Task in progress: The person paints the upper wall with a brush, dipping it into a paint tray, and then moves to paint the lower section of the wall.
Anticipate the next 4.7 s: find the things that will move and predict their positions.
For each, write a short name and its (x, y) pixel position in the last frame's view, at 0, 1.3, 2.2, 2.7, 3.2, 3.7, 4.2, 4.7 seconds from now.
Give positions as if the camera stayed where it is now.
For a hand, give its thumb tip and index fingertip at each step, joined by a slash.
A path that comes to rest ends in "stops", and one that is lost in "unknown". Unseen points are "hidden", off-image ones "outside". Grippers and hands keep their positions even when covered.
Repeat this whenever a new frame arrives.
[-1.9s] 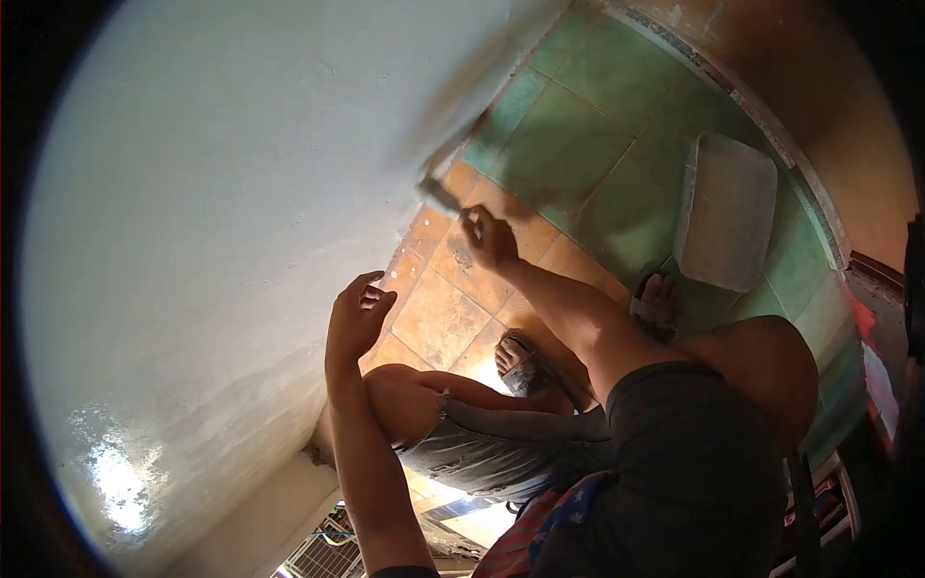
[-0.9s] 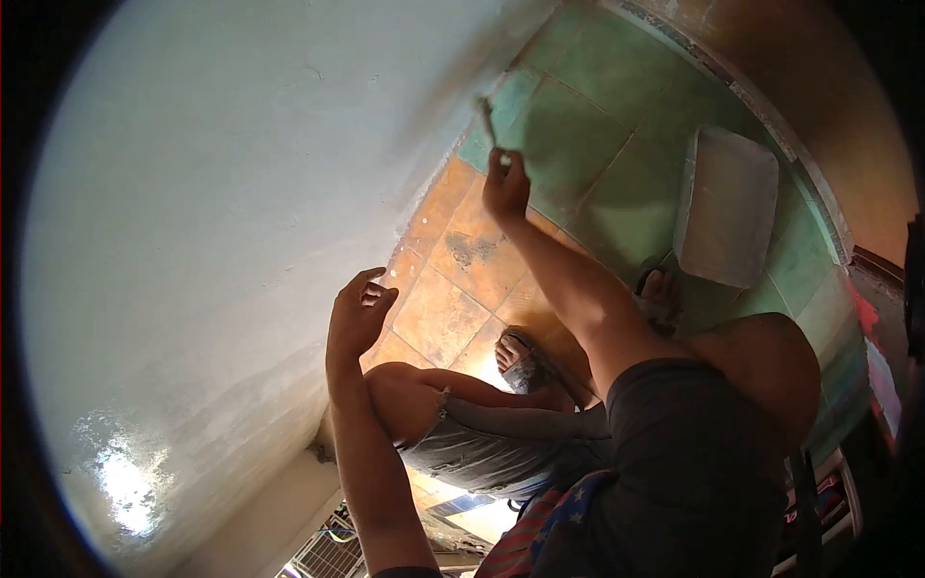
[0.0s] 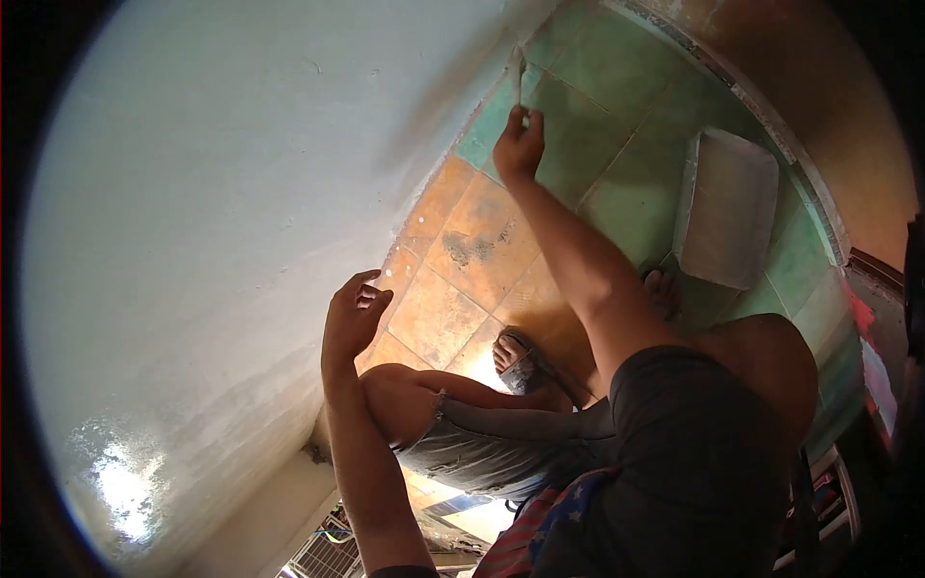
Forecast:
paint brush: (517, 77) (408, 235) (498, 81) (402, 241) (538, 56) (510, 72) (533, 42) (524, 51)
left hand: (390, 294)/(378, 274) (384, 297)/(373, 275) (385, 295)/(373, 273) (386, 292)/(374, 272) (394, 283)/(381, 262) (393, 282)/(382, 263) (398, 276)/(386, 258) (400, 274)/(388, 256)
right hand: (513, 112)/(515, 114) (427, 256)/(432, 253) (506, 114)/(511, 121) (427, 247)/(434, 245) (558, 67)/(561, 76) (523, 98)/(529, 103) (538, 67)/(542, 76) (530, 82)/(533, 88)

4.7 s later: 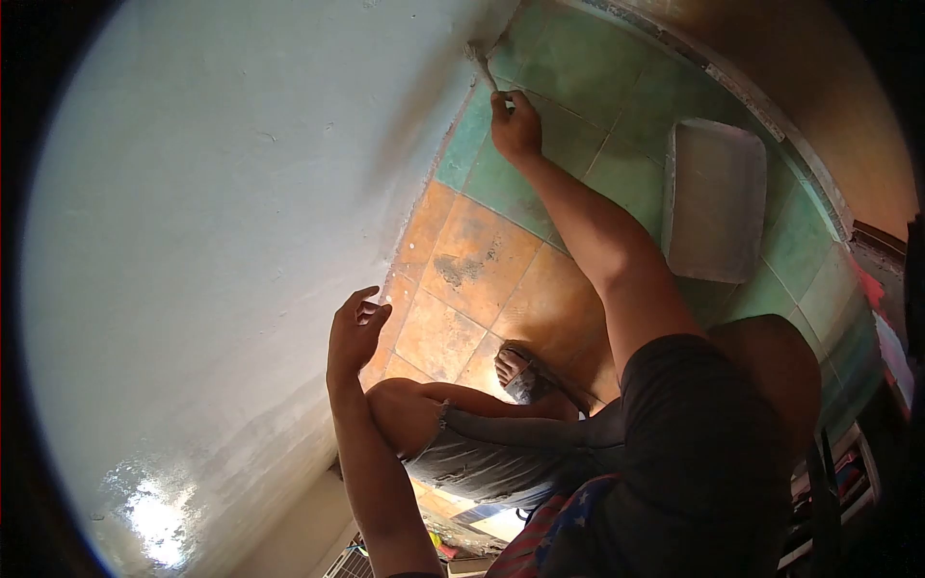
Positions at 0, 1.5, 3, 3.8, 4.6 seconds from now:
paint brush: (483, 68) (447, 142) (497, 21) (406, 181) (396, 214)
left hand: (389, 307)/(378, 289) (387, 308)/(375, 290) (391, 303)/(379, 283) (349, 290)/(337, 277) (350, 278)/(341, 266)
right hand: (493, 100)/(499, 104) (458, 159)/(465, 171) (510, 54)/(519, 62) (438, 184)/(441, 179) (420, 240)/(425, 227)

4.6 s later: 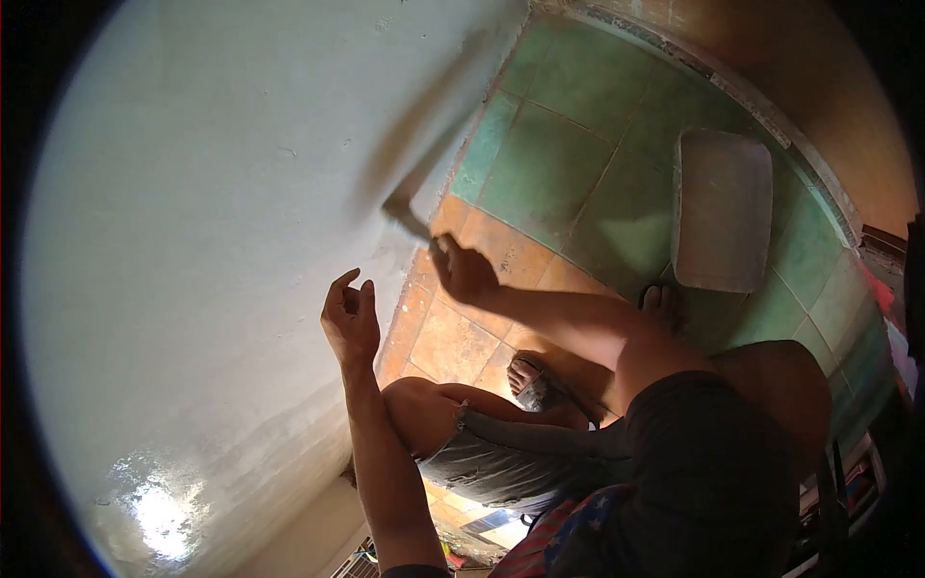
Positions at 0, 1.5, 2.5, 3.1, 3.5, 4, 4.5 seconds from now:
paint brush: (412, 225) (379, 294) (403, 180) (373, 267) (487, 40) (399, 207) (488, 114)
left hand: (367, 286)/(358, 274) (349, 299)/(341, 290) (340, 295)/(330, 285) (334, 302)/(323, 294) (341, 293)/(332, 285) (343, 288)/(334, 277) (332, 306)/(321, 297)
right hand: (435, 251)/(440, 239) (405, 299)/(412, 291) (418, 218)/(430, 213) (405, 275)/(411, 267) (501, 64)/(502, 74) (420, 239)/(428, 235) (492, 149)/(499, 150)

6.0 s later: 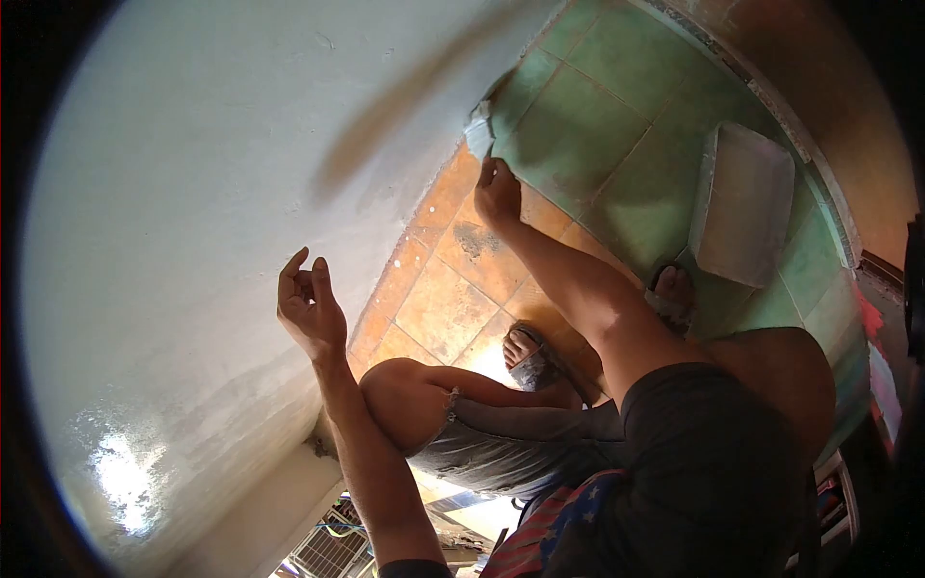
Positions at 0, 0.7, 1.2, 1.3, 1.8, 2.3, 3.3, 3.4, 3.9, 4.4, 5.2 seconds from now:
paint brush: (481, 136) (460, 167) (462, 161) (446, 186) (470, 146) (478, 136) (470, 152) (491, 137) (492, 106) (420, 209) (641, 15)
left hand: (318, 262)/(308, 251) (319, 262)/(308, 251) (321, 257)/(309, 248) (324, 254)/(313, 244) (319, 259)/(309, 247) (319, 257)/(309, 247) (332, 241)/(322, 229) (333, 242)/(323, 230) (336, 233)/(326, 223) (333, 241)/(321, 231) (432, 243)/(406, 199)
right hand: (487, 159)/(486, 166) (467, 184)/(470, 191) (468, 180)/(472, 188) (455, 202)/(460, 208) (475, 169)/(479, 175) (480, 163)/(482, 170) (483, 174)/(488, 176) (493, 166)/(498, 168) (496, 132)/(501, 139) (453, 220)/(458, 213) (686, 38)/(694, 39)

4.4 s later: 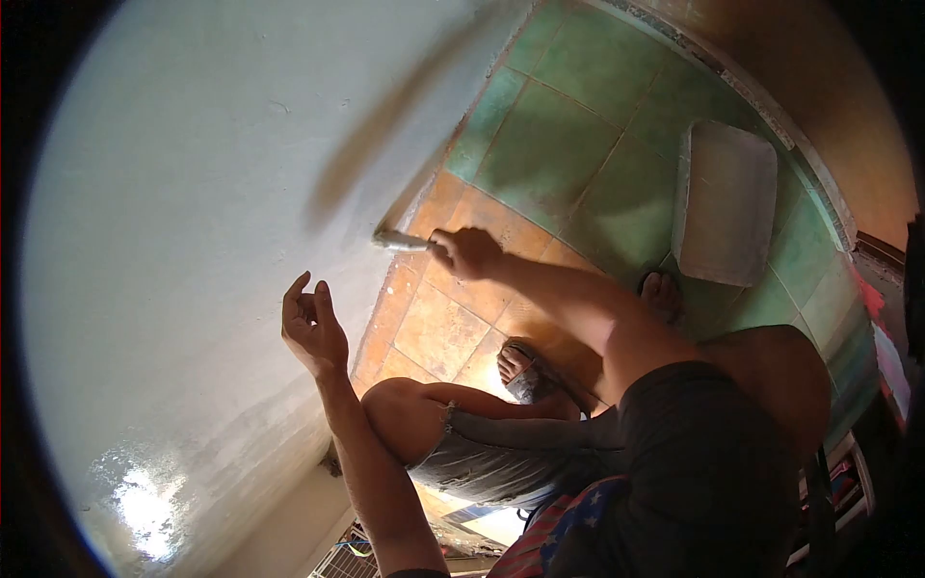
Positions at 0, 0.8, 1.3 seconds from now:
paint brush: (402, 241) (595, 23) (739, 193)
left hand: (319, 285)/(307, 276) (391, 298)/(362, 263) (367, 312)/(349, 281)
right hand: (434, 249)/(439, 241) (644, 41)/(654, 39) (760, 211)/(764, 197)

